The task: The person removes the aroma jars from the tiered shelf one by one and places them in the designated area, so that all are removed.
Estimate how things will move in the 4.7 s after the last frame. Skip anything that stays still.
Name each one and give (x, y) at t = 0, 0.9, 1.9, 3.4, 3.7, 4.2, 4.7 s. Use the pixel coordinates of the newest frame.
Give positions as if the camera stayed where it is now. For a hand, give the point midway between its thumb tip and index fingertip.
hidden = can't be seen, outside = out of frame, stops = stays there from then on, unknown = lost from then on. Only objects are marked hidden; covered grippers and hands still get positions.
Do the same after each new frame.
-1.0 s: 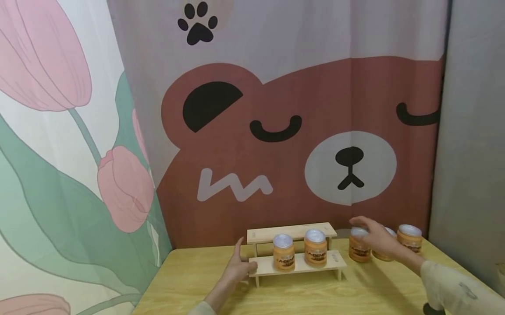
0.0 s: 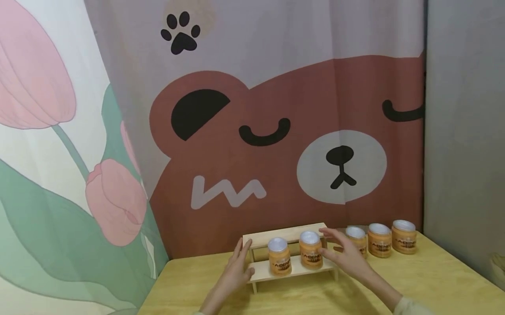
orange aroma jar with white top: (311, 249) (311, 250) (311, 252) (343, 250) (353, 252) (372, 256) (390, 256)
right hand: (322, 239) (313, 246) (313, 249) (347, 248) (356, 248) (376, 253) (396, 252)

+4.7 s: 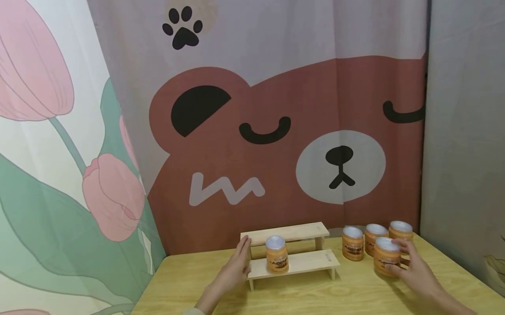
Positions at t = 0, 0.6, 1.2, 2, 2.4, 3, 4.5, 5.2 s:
orange aroma jar with white top: (387, 256) (398, 256) stops
right hand: (393, 253) (404, 251) (404, 250) (401, 237) (394, 232) (366, 232) (297, 244) (280, 248)

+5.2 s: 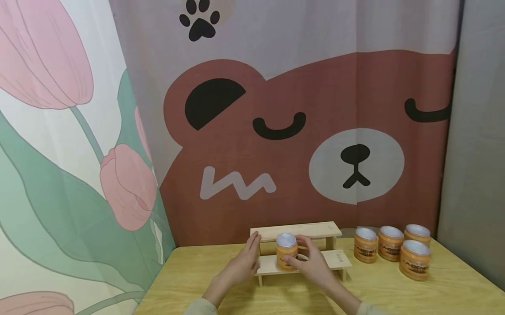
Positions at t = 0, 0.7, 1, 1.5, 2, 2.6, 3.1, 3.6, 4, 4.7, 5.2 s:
orange aroma jar with white top: (287, 251) (287, 251) (287, 251) (289, 251) (293, 252) (311, 254) (335, 254) (355, 254) (368, 254) (379, 258) (382, 260)
right hand: (291, 246) (289, 246) (289, 247) (291, 245) (296, 246) (314, 247) (339, 248) (360, 249) (373, 248) (384, 252) (390, 254)

